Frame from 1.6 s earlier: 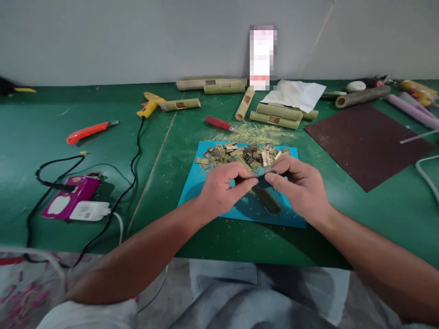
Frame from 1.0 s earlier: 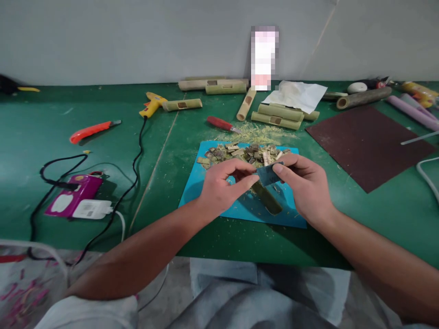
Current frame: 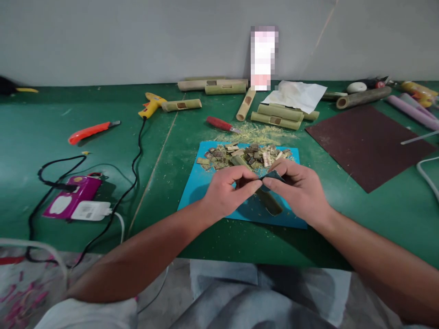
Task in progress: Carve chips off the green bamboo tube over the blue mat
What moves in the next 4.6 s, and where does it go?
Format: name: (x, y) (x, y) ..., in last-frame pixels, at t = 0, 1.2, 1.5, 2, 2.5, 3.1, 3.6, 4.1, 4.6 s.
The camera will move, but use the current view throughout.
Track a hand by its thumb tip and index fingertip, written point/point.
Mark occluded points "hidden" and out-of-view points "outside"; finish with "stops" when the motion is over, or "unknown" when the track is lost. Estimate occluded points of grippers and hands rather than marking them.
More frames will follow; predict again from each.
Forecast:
green bamboo tube: (267, 199) (267, 199) (267, 199) (267, 199) (267, 199) (267, 199) (267, 199) (255, 179) (256, 178)
small dark sandpaper piece: (270, 177) (272, 180) (265, 179) (262, 177) (284, 167) (277, 167) (232, 151) (232, 165) (238, 161)
small brown sandpaper square: hidden hidden hidden hidden (238, 162) (184, 135) stops
left hand: (258, 182)/(254, 189) (258, 177)/(252, 191) (263, 176)/(255, 190) (257, 174)/(259, 178) (239, 155)/(241, 167) (235, 151)/(228, 153) (228, 154)/(228, 152) (238, 164)/(243, 161) (241, 164)/(244, 161)
right hand: (265, 179)/(278, 188) (280, 164)/(266, 176) (265, 182)/(264, 180) (264, 174)/(276, 186) (285, 155)/(293, 174) (275, 164)/(281, 169) (256, 190)/(265, 181) (264, 194)/(266, 189) (264, 194)/(267, 190)

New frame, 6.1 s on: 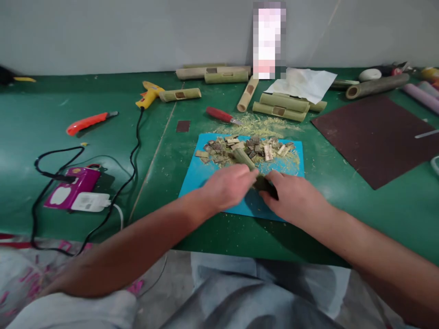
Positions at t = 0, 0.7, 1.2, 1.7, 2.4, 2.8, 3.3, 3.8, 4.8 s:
left hand: (249, 169)/(249, 169) (249, 167)/(247, 165) (250, 171)/(250, 169) (248, 168)/(247, 168) (249, 170)/(250, 167) (243, 164)/(244, 163) (254, 177)/(253, 176) (252, 178)/(251, 175) (254, 181)/(251, 181)

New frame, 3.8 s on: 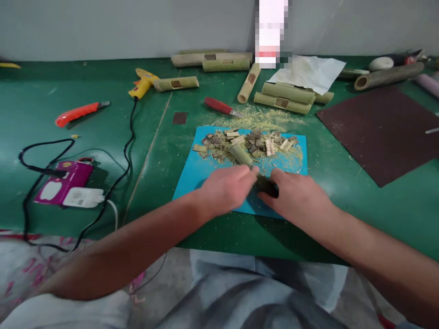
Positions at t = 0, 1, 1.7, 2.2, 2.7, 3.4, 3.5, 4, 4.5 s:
green bamboo tube: (252, 167) (254, 168) (254, 170) (261, 158) (254, 160) stops
left hand: (253, 174)/(252, 171) (255, 178)/(251, 177) (252, 174)/(251, 172) (250, 158)/(253, 152) (253, 169)/(257, 161) (245, 158)/(249, 152) (245, 158)/(250, 151) (249, 163)/(254, 156) (251, 166)/(256, 157)
right hand: (265, 192)/(272, 187) (264, 190)/(271, 187) (263, 190)/(271, 186) (269, 177)/(279, 177) (266, 181)/(275, 179) (269, 177)/(273, 176) (268, 177)/(272, 177) stops

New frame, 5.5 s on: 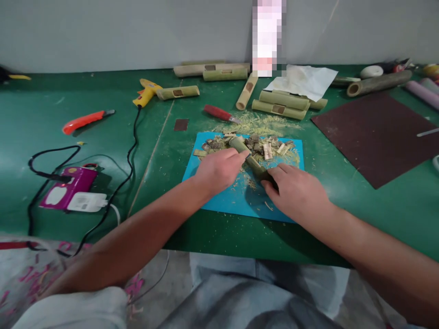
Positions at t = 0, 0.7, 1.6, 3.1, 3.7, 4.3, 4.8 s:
left hand: (249, 170)/(253, 161) (246, 168)/(252, 159) (239, 153)/(243, 146) (252, 171)/(257, 163) (242, 160)/(246, 153) (248, 170)/(254, 161) (244, 167)/(252, 158)

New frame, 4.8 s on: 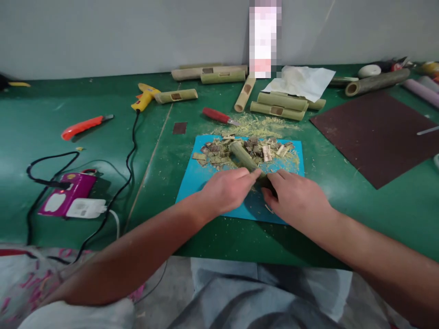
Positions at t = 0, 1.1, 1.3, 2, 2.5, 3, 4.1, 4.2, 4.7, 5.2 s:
left hand: (243, 168)/(251, 158) (245, 169)/(252, 162) (249, 172)/(255, 164) (242, 165)/(247, 157) (236, 155)/(241, 147) (230, 145)/(235, 139) (231, 148)/(235, 141) (231, 148)/(236, 141) (245, 167)/(250, 159) (242, 161)/(247, 154)

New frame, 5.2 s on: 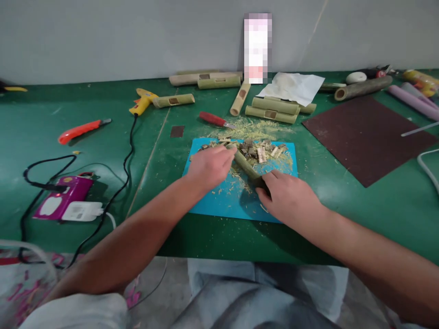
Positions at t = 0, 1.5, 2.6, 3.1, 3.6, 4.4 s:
green bamboo tube: (247, 167) (246, 167) (247, 168) (248, 167) (249, 167) (253, 178)
left hand: (237, 165)/(242, 157) (244, 177)/(250, 170) (240, 172)/(245, 165) (239, 170)/(244, 164) (237, 166)/(241, 159) (241, 157)/(244, 162)
right hand: (261, 187)/(265, 188) (261, 187)/(266, 187) (261, 187)/(266, 187) (262, 187)/(267, 188) (262, 186)/(268, 189) (259, 175)/(259, 162)

